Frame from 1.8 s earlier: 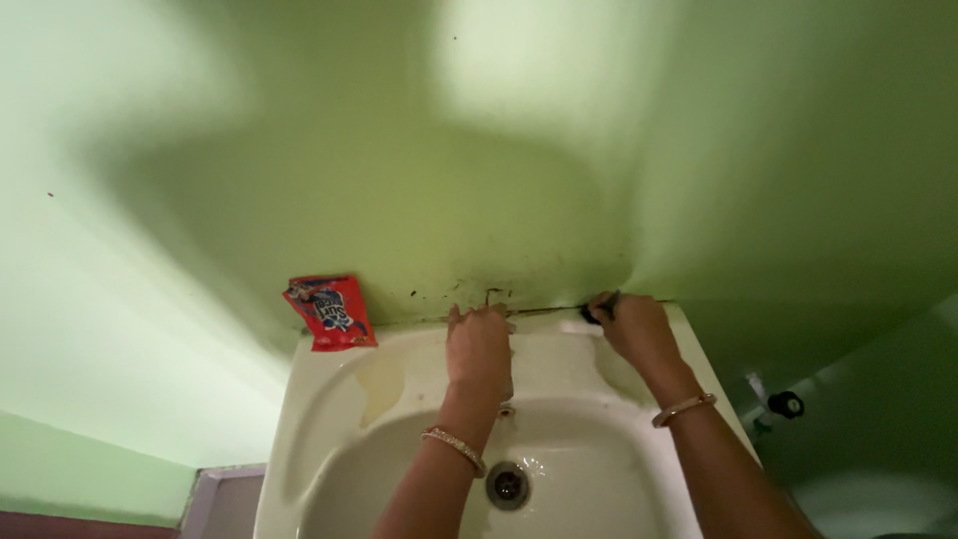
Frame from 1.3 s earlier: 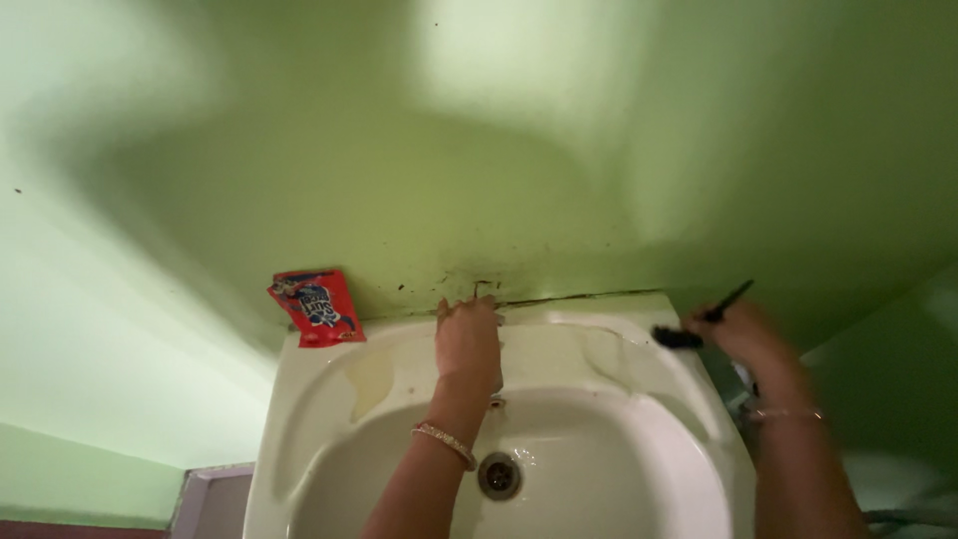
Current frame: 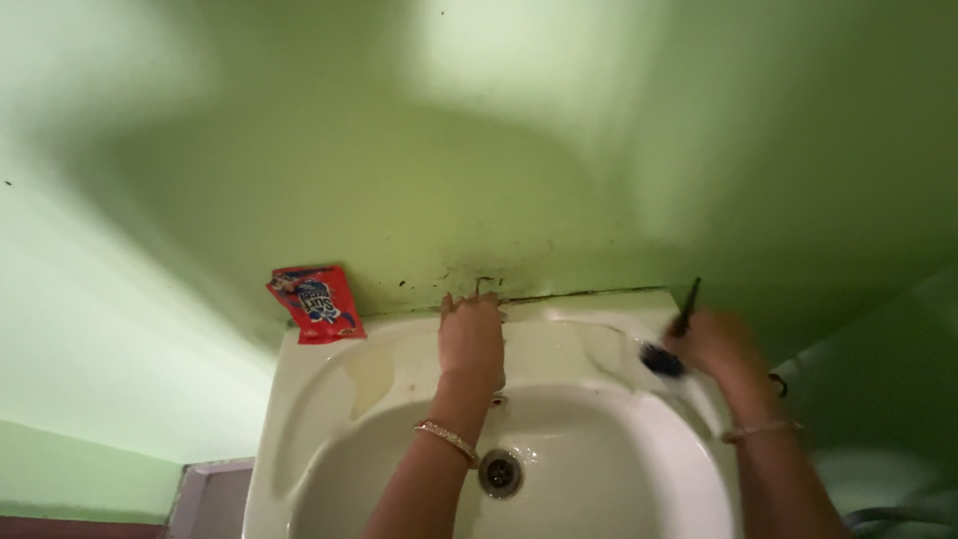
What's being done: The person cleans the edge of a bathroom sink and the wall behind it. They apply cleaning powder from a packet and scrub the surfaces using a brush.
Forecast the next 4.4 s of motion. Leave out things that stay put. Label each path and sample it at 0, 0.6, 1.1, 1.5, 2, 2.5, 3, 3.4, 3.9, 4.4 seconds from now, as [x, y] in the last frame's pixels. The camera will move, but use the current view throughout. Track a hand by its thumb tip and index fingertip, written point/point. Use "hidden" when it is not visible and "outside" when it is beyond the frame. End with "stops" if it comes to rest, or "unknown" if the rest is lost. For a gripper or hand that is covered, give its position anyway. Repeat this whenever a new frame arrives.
black scrubbing brush: [678, 328] [639, 308] [567, 301] [610, 324] [626, 340] [652, 339] [619, 331] [604, 325] [633, 325] [637, 335]
right hand: [665, 342]/[680, 345] [626, 316]/[640, 320] [553, 314]/[554, 309] [593, 336]/[601, 334] [612, 350]/[621, 353] [633, 349]/[639, 351] [609, 346]/[607, 341] [595, 344]/[595, 339] [623, 337]/[628, 330] [627, 350]/[626, 345]

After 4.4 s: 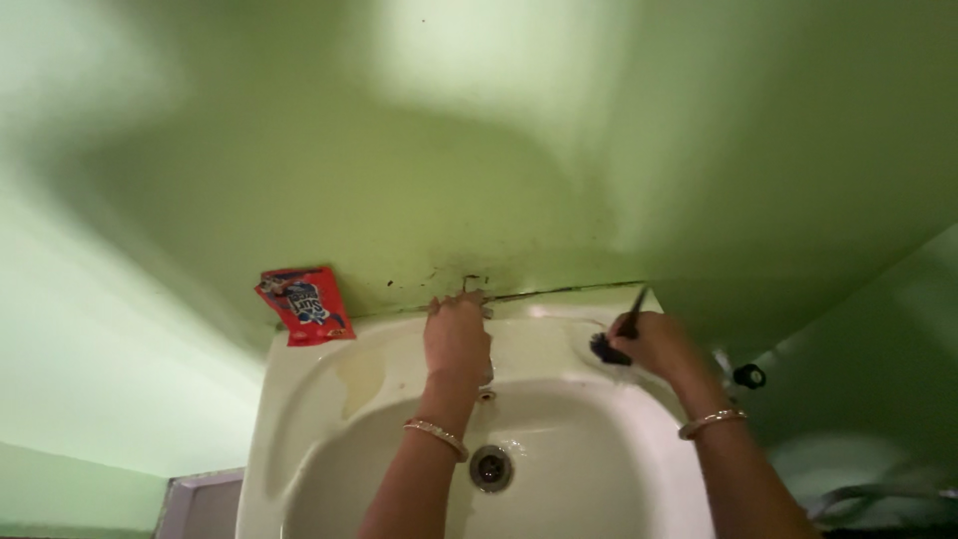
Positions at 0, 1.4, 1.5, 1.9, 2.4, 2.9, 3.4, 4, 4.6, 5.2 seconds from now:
black scrubbing brush: [624, 328] [704, 368] [681, 343] [662, 333] [669, 280] [703, 312] [725, 348] [564, 294] [595, 294] [549, 303]
right hand: [615, 343]/[614, 338] [688, 386]/[692, 381] [668, 357]/[679, 356] [647, 346]/[651, 339] [656, 294]/[657, 286] [682, 324]/[685, 316] [704, 365]/[703, 359] [557, 304]/[558, 296] [584, 300]/[589, 294] [538, 319]/[540, 308]

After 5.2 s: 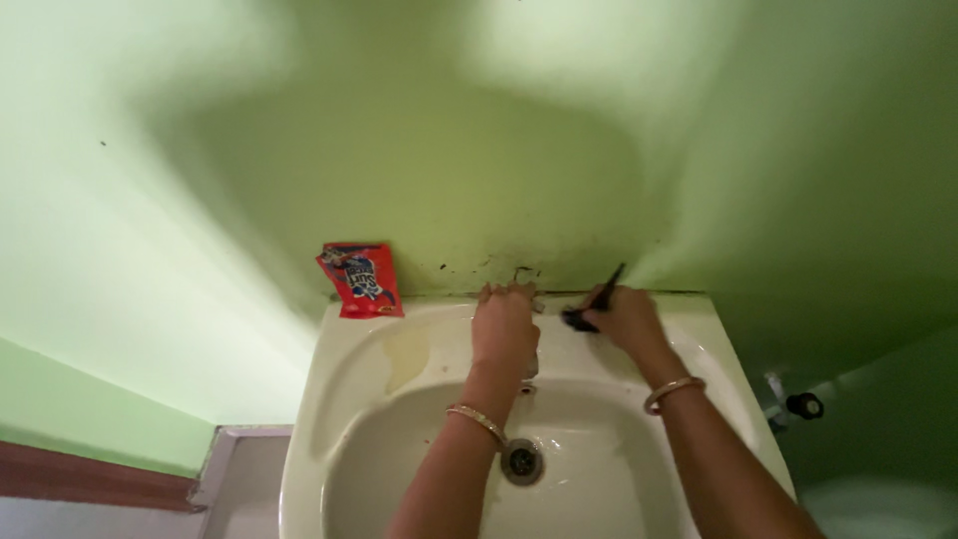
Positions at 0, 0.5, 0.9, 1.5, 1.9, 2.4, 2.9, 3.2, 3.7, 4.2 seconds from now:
black scrubbing brush: [597, 301] [656, 317] [643, 345] [685, 322] [658, 326] [581, 339] [594, 362] [648, 395] [608, 387] [600, 340]
left hand: [521, 319]/[531, 294] [532, 325]/[537, 286] [530, 322]/[536, 284] [517, 320]/[530, 293] [523, 321]/[534, 289] [525, 319]/[532, 296] [524, 317]/[533, 296] [524, 314]/[534, 297] [529, 316]/[542, 283] [462, 362]/[460, 324]
right hand: [584, 316]/[587, 305] [640, 326]/[646, 329] [630, 361]/[635, 358] [670, 326]/[679, 326] [650, 333]/[653, 335] [574, 350]/[573, 346] [602, 367]/[602, 358] [642, 404]/[637, 399] [614, 400]/[608, 394] [585, 344]/[589, 347]

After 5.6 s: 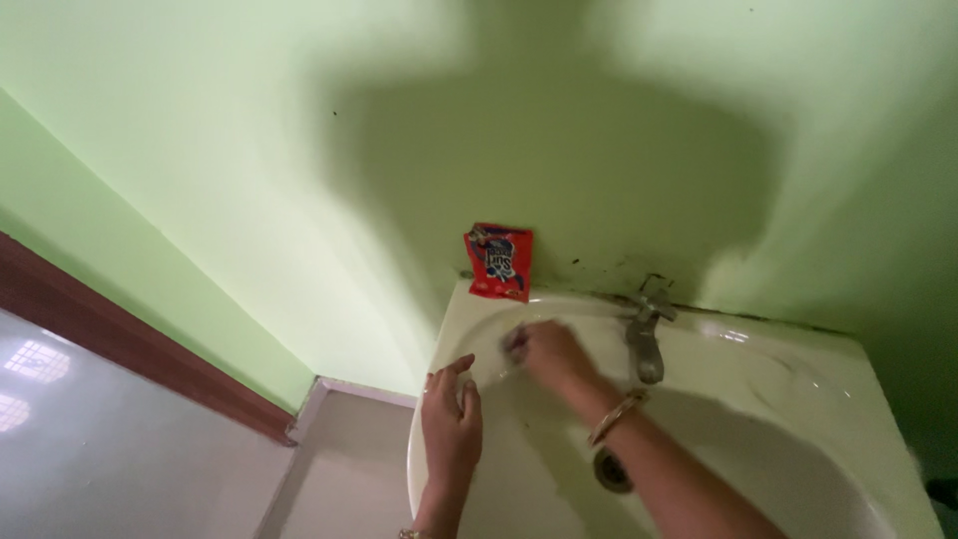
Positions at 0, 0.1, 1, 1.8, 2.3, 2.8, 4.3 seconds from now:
black scrubbing brush: [516, 344] [483, 359] [506, 324] [534, 328] [530, 322] [530, 317] [510, 356]
right hand: [520, 347]/[511, 348] [486, 363]/[485, 361] [508, 333]/[505, 330] [533, 338]/[540, 335] [530, 336]/[537, 341] [532, 327]/[532, 327] [526, 365]/[512, 358]

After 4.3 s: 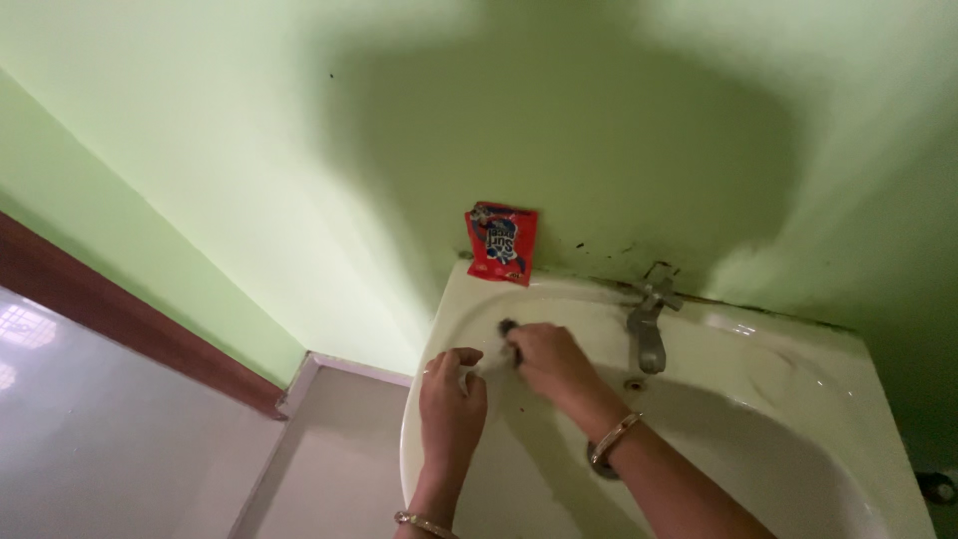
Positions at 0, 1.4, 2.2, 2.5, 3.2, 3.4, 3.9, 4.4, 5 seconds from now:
black scrubbing brush: [512, 343] [592, 303] [608, 371] [595, 380] [733, 339] [695, 324] [687, 333] [711, 338] [771, 332]
right hand: [529, 353]/[514, 345] [590, 315]/[590, 317] [609, 399]/[599, 360] [602, 407]/[590, 371] [715, 347]/[721, 346] [685, 334]/[688, 335] [674, 338]/[676, 341] [691, 344]/[692, 345] [753, 334]/[755, 340]

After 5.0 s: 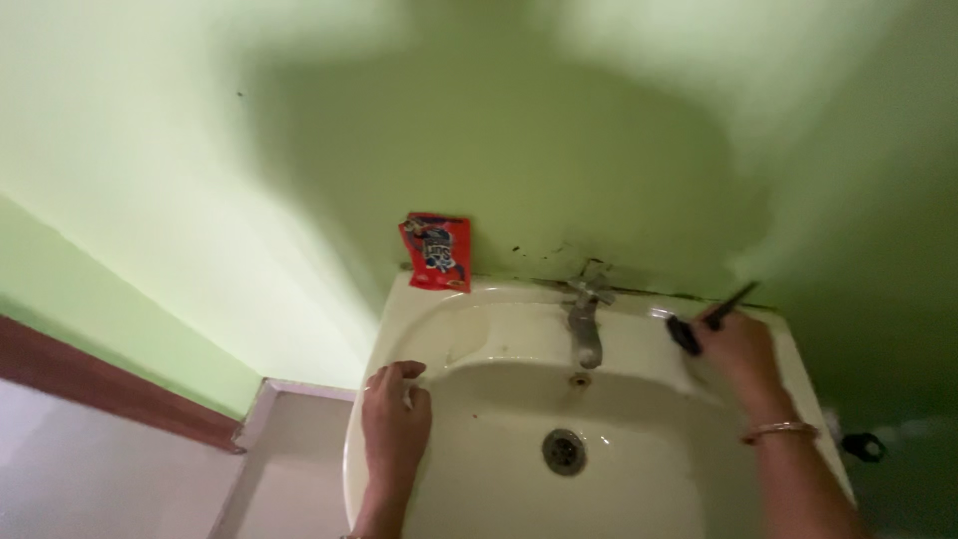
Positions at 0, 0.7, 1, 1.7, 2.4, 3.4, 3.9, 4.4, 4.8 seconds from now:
black scrubbing brush: [711, 319] [672, 349] [706, 329] [648, 311] [721, 356] [547, 377] [494, 319] [479, 307] [469, 317]
left hand: [414, 390]/[417, 372] [410, 385]/[412, 364] [401, 369]/[402, 350] [403, 370]/[405, 357] [398, 365]/[400, 350] [408, 364]/[408, 352] [402, 363]/[405, 351] [400, 362]/[403, 348] [388, 362]/[395, 341]
right hand: [694, 323]/[698, 328] [663, 357]/[662, 353] [694, 331]/[695, 336] [644, 322]/[642, 320] [705, 353]/[708, 370] [543, 393]/[540, 380] [493, 329]/[496, 332] [472, 329]/[479, 327] [459, 330]/[457, 326]

